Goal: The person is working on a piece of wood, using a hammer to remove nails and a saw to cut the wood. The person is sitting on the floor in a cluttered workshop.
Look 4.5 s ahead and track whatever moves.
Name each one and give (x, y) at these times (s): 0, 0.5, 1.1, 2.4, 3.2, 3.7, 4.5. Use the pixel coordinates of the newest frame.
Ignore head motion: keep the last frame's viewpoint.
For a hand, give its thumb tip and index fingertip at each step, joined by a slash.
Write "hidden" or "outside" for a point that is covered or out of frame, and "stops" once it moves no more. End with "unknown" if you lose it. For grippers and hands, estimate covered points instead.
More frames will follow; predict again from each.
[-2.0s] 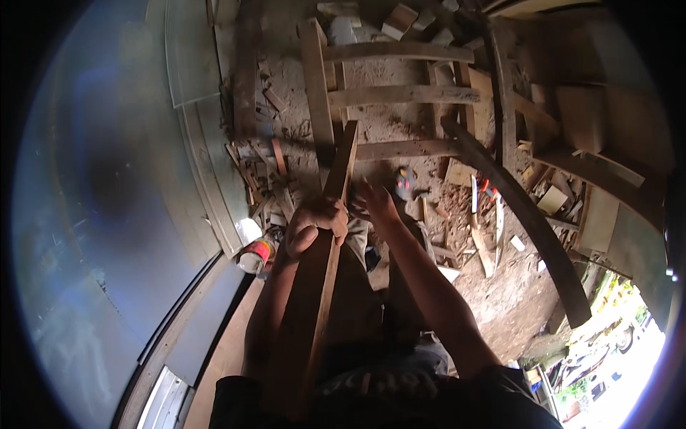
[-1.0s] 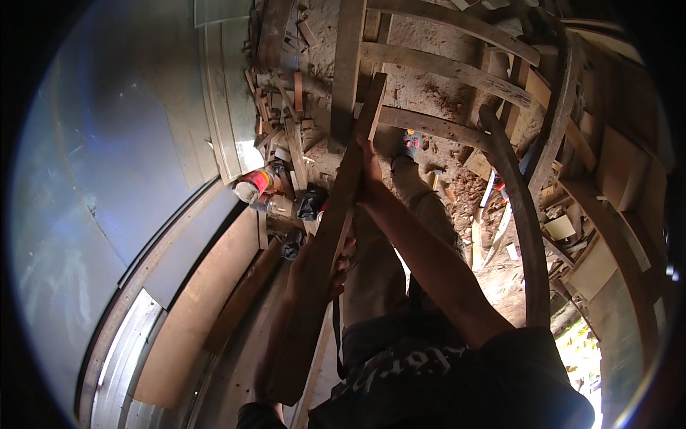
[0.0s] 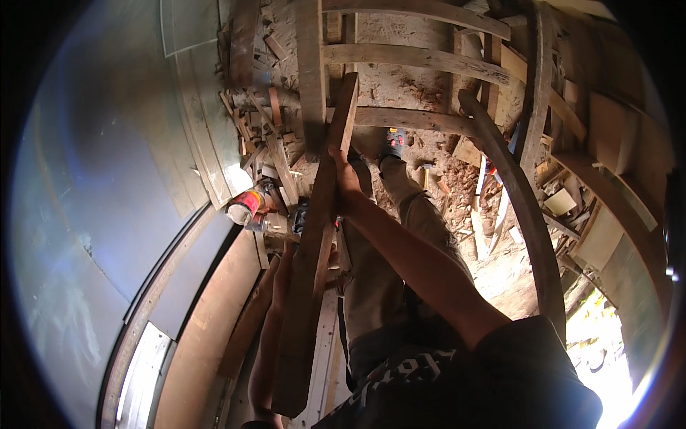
long dark wooden beam: (318, 220) (324, 215) (317, 212) (317, 257) (316, 239) (320, 245) (351, 251)
left hand: (282, 240)/(317, 233) (309, 217)/(340, 227) (299, 218)/(332, 229) (322, 175)/(342, 208) (319, 177)/(342, 200) (329, 182)/(345, 209) (350, 174)/(366, 191)
right hand: (334, 148)/(324, 162) (338, 142)/(327, 156) (332, 146)/(327, 153) (310, 384)/(348, 335) (285, 353)/(318, 305) (296, 357)/(319, 315) (329, 371)/(348, 328)

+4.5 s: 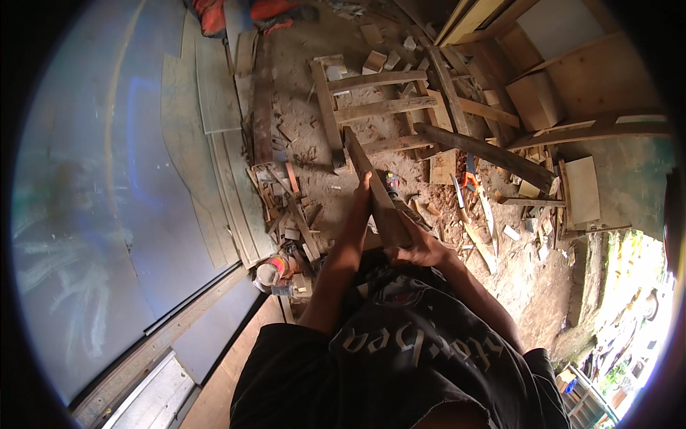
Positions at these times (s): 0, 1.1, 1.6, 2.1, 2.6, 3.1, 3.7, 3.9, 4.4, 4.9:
long dark wooden beam: (377, 191) (374, 191) (363, 188) (368, 185) (354, 187) (364, 186) (367, 183) (361, 185) stops
left hand: (362, 171)/(375, 182) (371, 174)/(379, 181) (354, 174)/(373, 187) (369, 177)/(374, 191) (353, 181)/(365, 199) (360, 178)/(371, 195) (363, 175)/(373, 187) (358, 175)/(370, 187) (357, 180)/(370, 197) (354, 182)/(369, 198)
right hand: (390, 255)/(392, 208) (395, 231)/(390, 227) (378, 223)/(366, 225) (375, 222)/(371, 225) (350, 227)/(349, 225) (367, 224)/(365, 228) (373, 216)/(367, 214) (367, 235)/(363, 214) (360, 232)/(356, 225) (360, 236)/(355, 230)

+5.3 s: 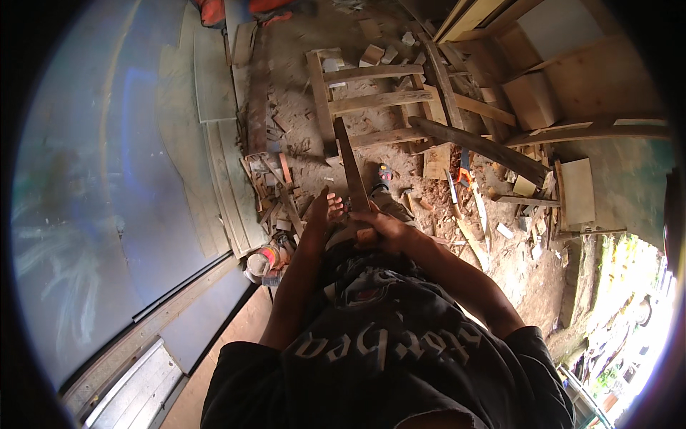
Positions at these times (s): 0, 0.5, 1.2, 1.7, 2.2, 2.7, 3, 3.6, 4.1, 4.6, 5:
long dark wooden beam: (353, 178) (350, 175) (336, 191) (337, 194) (335, 200) (325, 197) (330, 186) (336, 184) stops
left hand: (327, 184)/(335, 193) (339, 166)/(344, 183) (327, 193)/(340, 207) (316, 192)/(345, 206) (317, 199)/(338, 212) (321, 148)/(317, 164) (341, 182)/(324, 192) (335, 196)/(350, 191) (327, 188)/(350, 195) (330, 179)/(354, 185) (332, 180)/(357, 186)
right hand: (354, 216)/(347, 216) (352, 222)/(347, 218) (362, 180)/(359, 186) (346, 162)/(338, 176) (333, 164)/(334, 179) (329, 162)/(331, 180) (330, 158)/(335, 179) (337, 154)/(340, 163) (333, 157)/(344, 163) stops

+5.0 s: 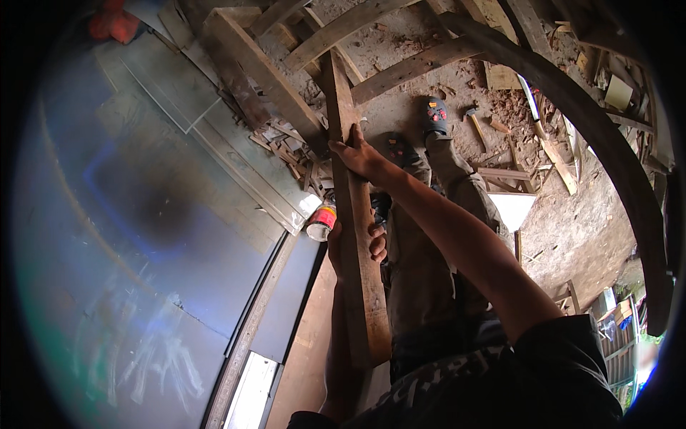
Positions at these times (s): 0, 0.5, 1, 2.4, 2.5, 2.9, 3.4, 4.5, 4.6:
long dark wooden beam: (353, 204) (354, 208) (367, 213) (348, 220) (350, 215) (359, 189) (375, 185) (390, 190) (391, 191)
claw hammer with wooden handle: (476, 125) (476, 125) (476, 125) (476, 125) (476, 125) (481, 121) (451, 115) (432, 131) (432, 129)
left hand: (332, 221)/(375, 210) (333, 226)/(371, 215) (370, 259)/(369, 243) (354, 220)/(347, 208) (357, 216)/(351, 205) (340, 226)/(329, 203) (346, 242)/(325, 229) (377, 247)/(346, 242) (378, 243)/(347, 236)
right hand: (331, 144)/(360, 128) (333, 146)/(359, 130) (358, 169)/(355, 161) (448, 162)/(447, 155) (460, 157)/(461, 151) (479, 127)/(487, 125) (454, 120)/(452, 113) (438, 135)/(433, 127) (439, 134)/(435, 126)

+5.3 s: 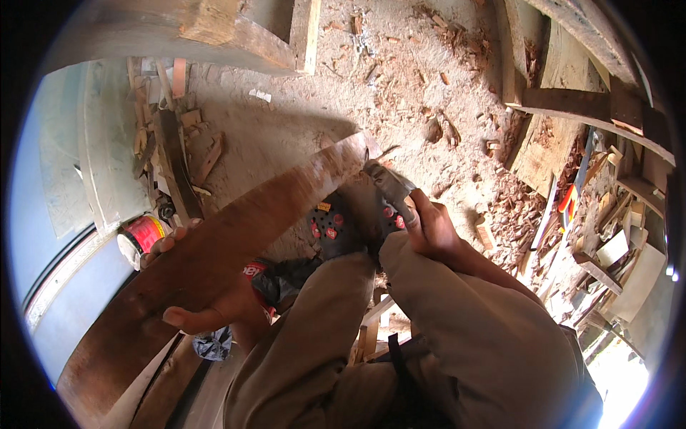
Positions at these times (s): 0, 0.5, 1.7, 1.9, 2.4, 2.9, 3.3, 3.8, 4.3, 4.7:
long dark wooden beam: (223, 247) (231, 246) (236, 243) (253, 254) (254, 266) stops
claw hammer with wooden handle: (401, 197) (401, 189) (400, 182) (398, 190) (384, 202) (398, 181) (398, 190) (389, 194) (415, 201) (400, 212)
left hand: (167, 315)/(146, 251) (184, 293)/(152, 255) (215, 328)/(154, 294) (209, 333)/(149, 301) (229, 334)/(154, 300) (228, 333)/(180, 287) (229, 329)/(180, 288) (229, 331)/(157, 297) (229, 335)/(156, 303) (229, 336)/(153, 296)
right hand: (400, 207)/(401, 195) (404, 196)/(404, 177) (402, 194)/(402, 178) (402, 207)/(401, 195) (390, 220)/(395, 205) (400, 199)/(405, 194) (395, 204)/(400, 199) (394, 219)/(402, 205) (407, 208)/(413, 200) (397, 220)/(405, 208)

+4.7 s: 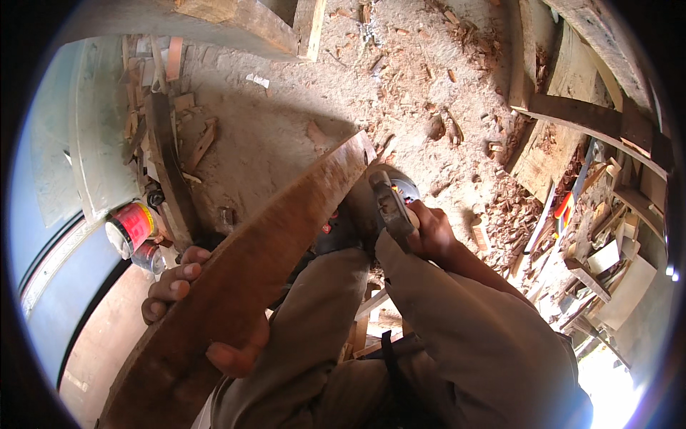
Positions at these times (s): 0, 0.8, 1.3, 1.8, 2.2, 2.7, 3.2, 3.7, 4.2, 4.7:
long dark wooden beam: (250, 264) (210, 236) (231, 250) (233, 247) (231, 247) (237, 243) (235, 241) (220, 238) (217, 238) (169, 202)
claw hammer with wooden handle: (399, 210) (413, 185) (389, 176) (394, 201) (390, 173) (389, 196) (404, 178) (401, 173) (431, 163) (390, 173)
left hand: (221, 341)/(140, 299) (147, 300)/(121, 242) (187, 314)/(141, 292) (192, 312)/(136, 281) (182, 308)/(149, 274) (204, 319)/(150, 303) (194, 316)/(144, 287) (169, 293)/(145, 266) (173, 282)/(139, 254) (71, 258)/(81, 211)
right hand: (394, 218)/(402, 205) (413, 195)/(409, 177) (396, 202)/(402, 183) (395, 208)/(403, 189) (393, 202)/(404, 184) (400, 203)/(411, 195) (402, 201)/(417, 188) (403, 195)/(414, 184) (424, 178)/(434, 171) (398, 200)/(399, 181)

